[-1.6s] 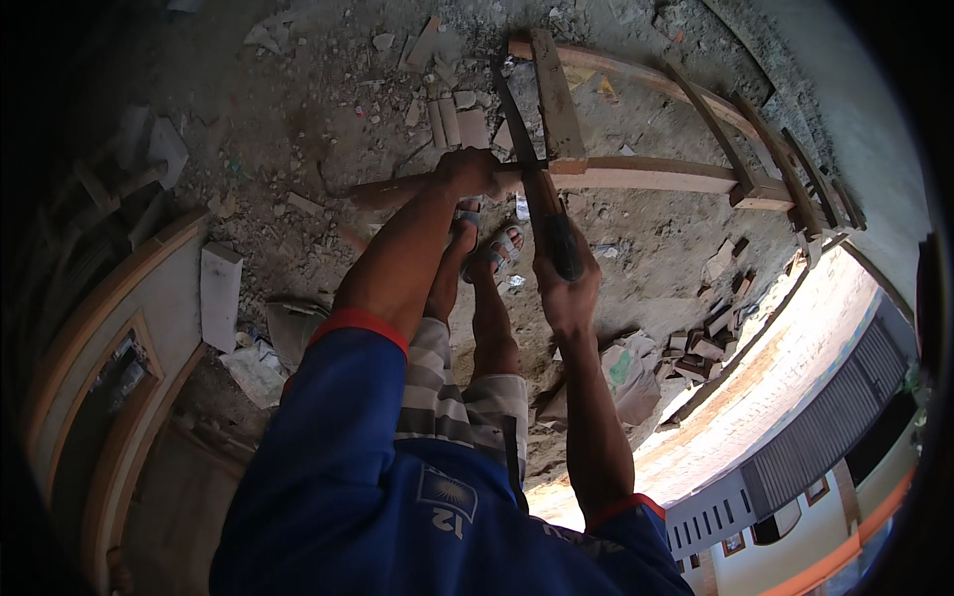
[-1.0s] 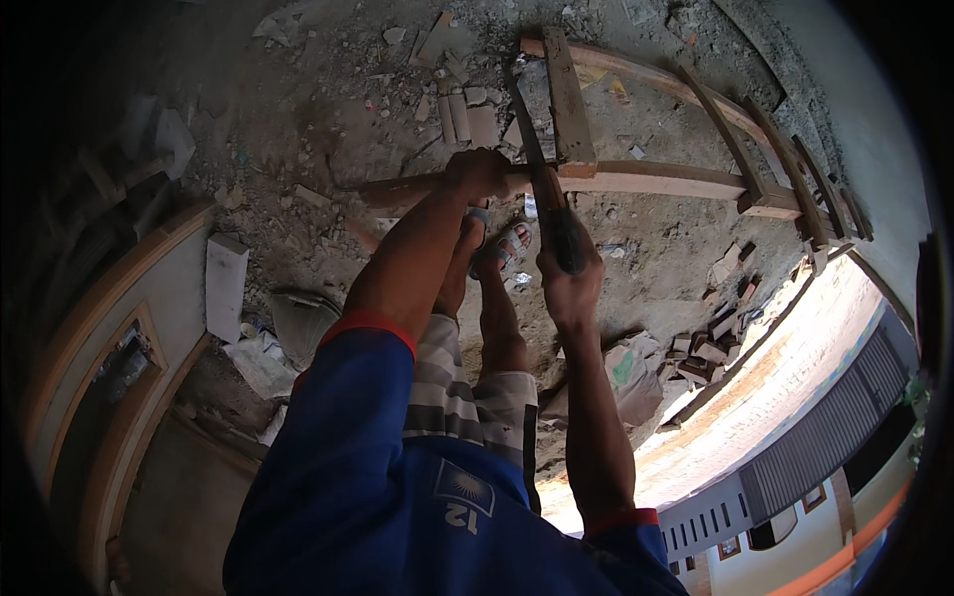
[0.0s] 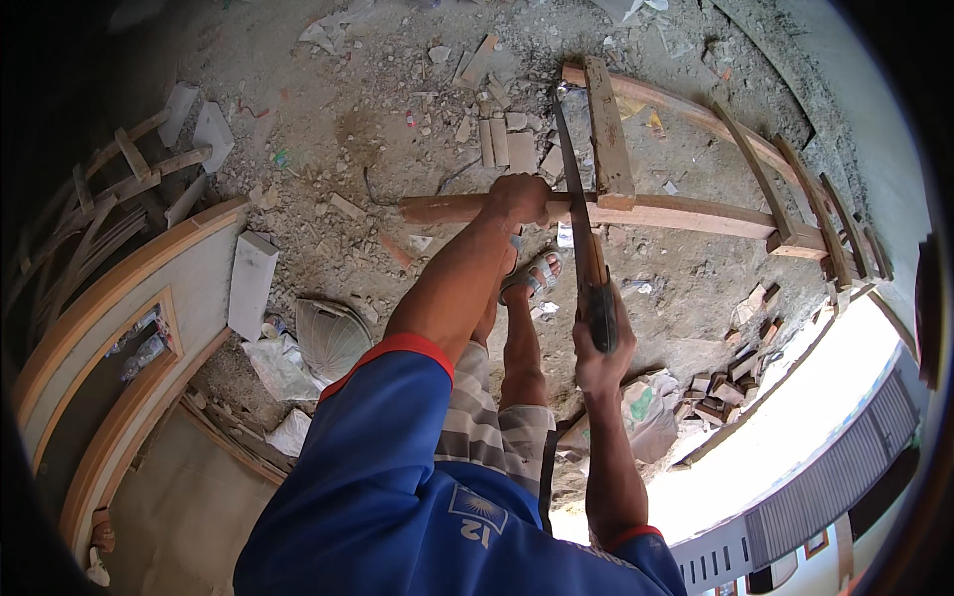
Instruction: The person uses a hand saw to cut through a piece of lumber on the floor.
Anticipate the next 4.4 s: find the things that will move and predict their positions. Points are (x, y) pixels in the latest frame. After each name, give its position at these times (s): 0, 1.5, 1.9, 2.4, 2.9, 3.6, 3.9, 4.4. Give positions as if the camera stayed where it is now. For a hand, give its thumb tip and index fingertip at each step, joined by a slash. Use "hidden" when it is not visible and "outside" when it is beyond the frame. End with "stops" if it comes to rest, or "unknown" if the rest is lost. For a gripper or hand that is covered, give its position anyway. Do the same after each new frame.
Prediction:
hand saw: (581, 231) (587, 359) (575, 252) (582, 205) (588, 184) (569, 214) (583, 227) (585, 296)
right hand: (586, 334)/(601, 300) (583, 472)/(613, 426) (577, 354)/(598, 313) (572, 296)/(592, 255) (577, 254)/(596, 220) (575, 310)/(594, 269) (585, 342)/(611, 303) (586, 418)/(617, 375)

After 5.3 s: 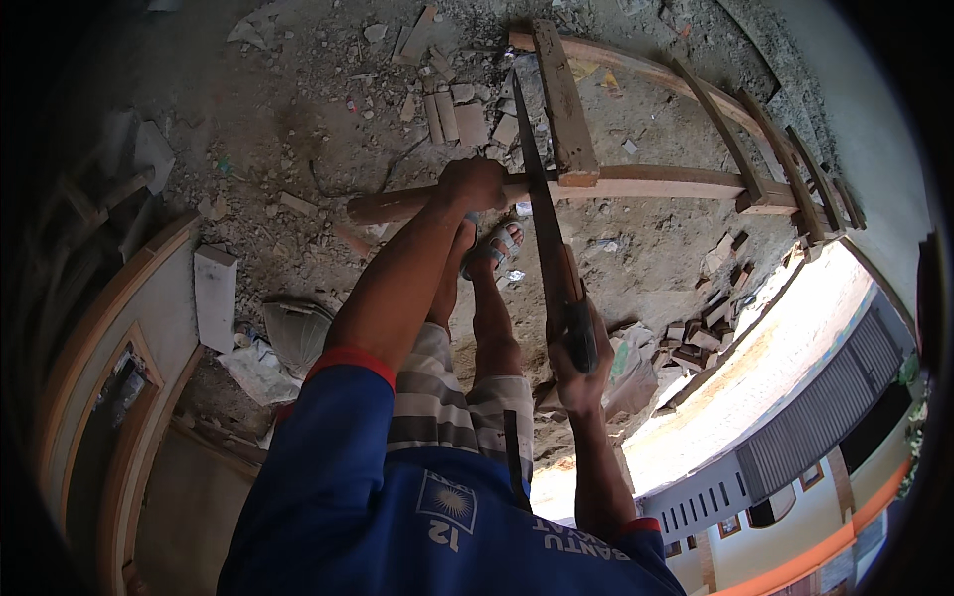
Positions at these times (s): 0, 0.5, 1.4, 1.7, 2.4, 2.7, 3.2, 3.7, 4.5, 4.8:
hand saw: (550, 238) (541, 179) (561, 252) (557, 221) (552, 177) (570, 328) (568, 330) (564, 279) (554, 231) (559, 265)
right hand: (558, 345)/(578, 296) (546, 274)/(561, 234) (585, 373)/(598, 328) (574, 324)/(578, 297) (554, 253)/(566, 221) (582, 460)/(609, 417) (577, 463)/(600, 419) (576, 402)/(596, 351) (567, 334)/(582, 292) (577, 381)/(593, 328)

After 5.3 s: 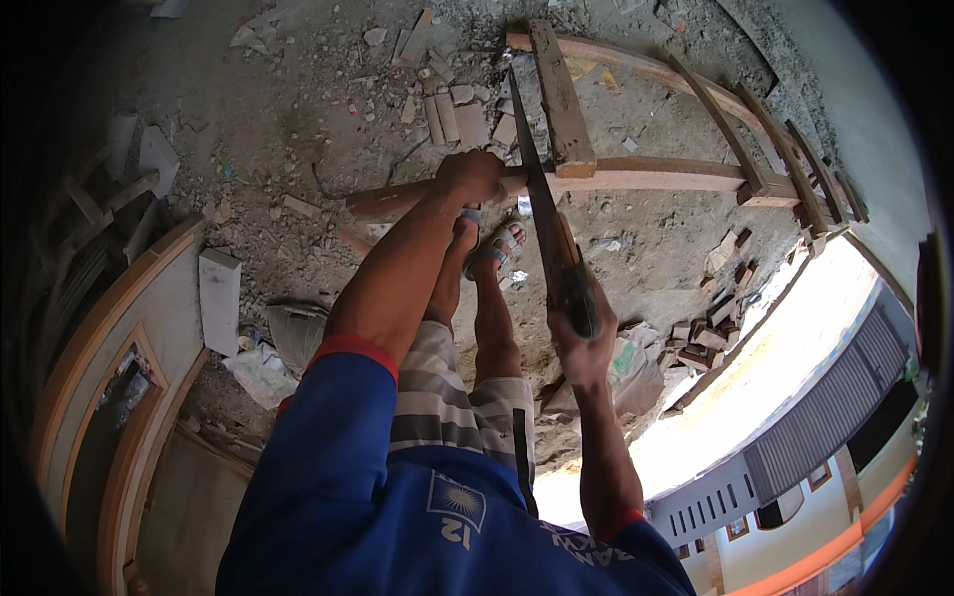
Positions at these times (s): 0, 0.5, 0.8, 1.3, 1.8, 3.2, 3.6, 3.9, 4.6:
hand saw: (546, 216) (548, 157) (569, 314) (572, 324) (555, 176) (577, 307) (529, 168) (571, 279) (559, 181)
left hand: (497, 201)/(493, 185) (510, 220)/(507, 198) (497, 202)/(491, 184) (504, 202)/(493, 184) (515, 206)/(510, 185) (507, 201)/(499, 184) (505, 210)/(501, 197) (511, 201)/(502, 183) (518, 198)/(510, 182)
right hand: (557, 317)/(573, 268) (555, 228)/(563, 192) (582, 425)/(607, 373) (587, 455)/(610, 401) (561, 265)/(572, 231) (594, 444)/(613, 404) (555, 248)/(555, 232) (601, 405)/(616, 351) (567, 271)/(581, 233)

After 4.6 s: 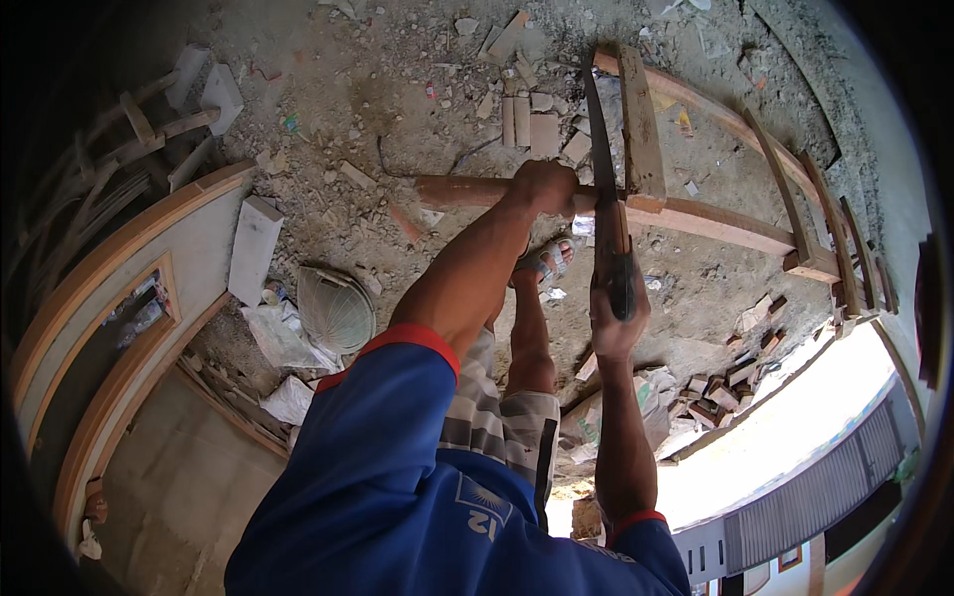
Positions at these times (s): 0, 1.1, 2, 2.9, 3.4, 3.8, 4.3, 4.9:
hand saw: (608, 201) (600, 213) (587, 159) (598, 293) (579, 204) (603, 183) (596, 244) (601, 261)
left hand: (563, 213)/(557, 196) (556, 211)/(551, 191) (558, 210)/(556, 193) (540, 221)/(541, 206) (534, 215)/(536, 198) (558, 211)/(557, 197) (546, 212)/(544, 196) (555, 213)/(551, 194)
right hand: (602, 291)/(622, 256) (595, 326)/(603, 299) (616, 173)/(625, 148) (617, 401)/(633, 360) (599, 297)/(610, 261) (612, 270)/(624, 238) (608, 353)/(623, 321) (604, 373)/(620, 346)

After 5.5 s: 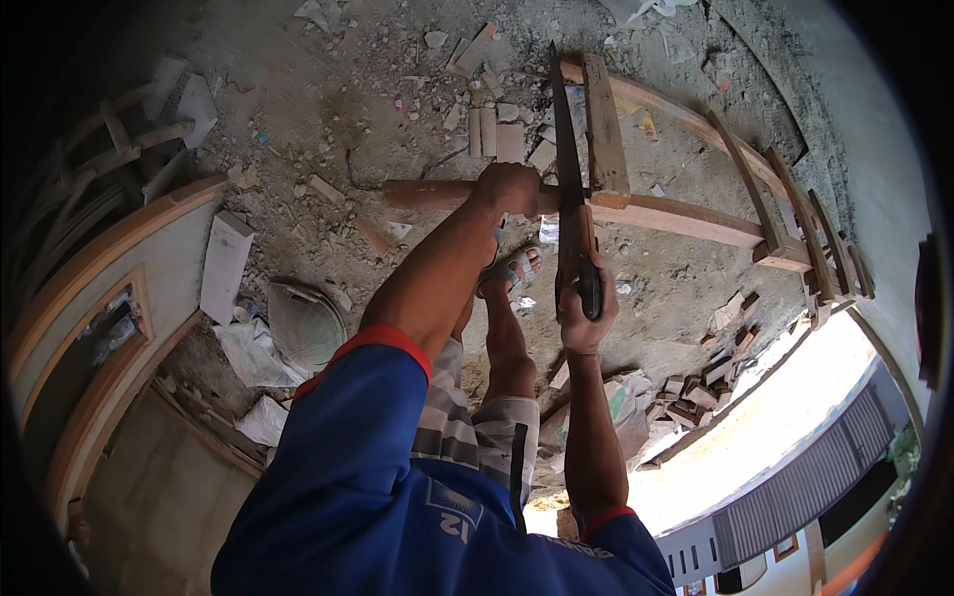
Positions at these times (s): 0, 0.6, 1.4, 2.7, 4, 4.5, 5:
hand saw: (571, 197) (566, 187) (567, 171) (543, 185) (544, 179) (553, 170) (560, 186)
left hand: (528, 218)/(522, 196) (519, 213)/(517, 200) (520, 207)/(521, 192) (499, 210)/(502, 195) (502, 216)/(504, 201) (511, 217)/(514, 204) (517, 218)/(519, 204)
right hand: (571, 288)/(590, 258) (560, 285)/(583, 254) (567, 234)/(579, 197) (558, 276)/(571, 241) (556, 246)/(565, 209) (561, 228)/(570, 194) (567, 284)/(584, 246)

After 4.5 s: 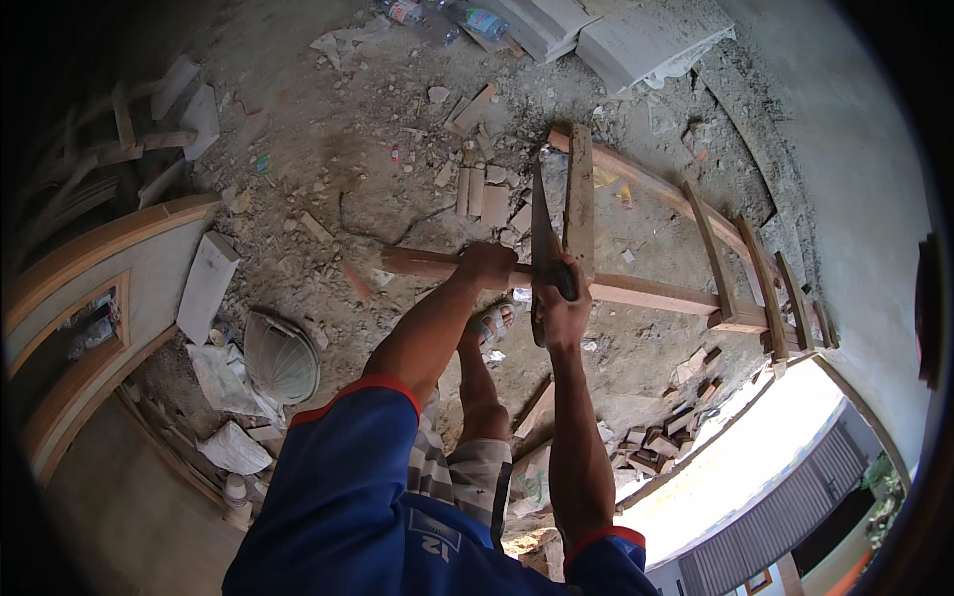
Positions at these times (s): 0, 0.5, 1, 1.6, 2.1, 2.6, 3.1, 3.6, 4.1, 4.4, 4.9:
hand saw: (544, 246) (549, 262) (542, 326) (549, 291) (540, 374) (541, 393) (551, 283) (555, 255) (548, 293) (543, 340) (543, 283)
right hand: (546, 299)/(556, 268) (547, 349)/(564, 316) (541, 433)/(559, 404) (547, 389)/(567, 358) (540, 465)/(561, 439) (540, 491)/(558, 464) (545, 369)/(564, 338) (550, 318)/(568, 288) (550, 389)/(566, 362) (545, 433)/(563, 406) (540, 381)/(558, 349)

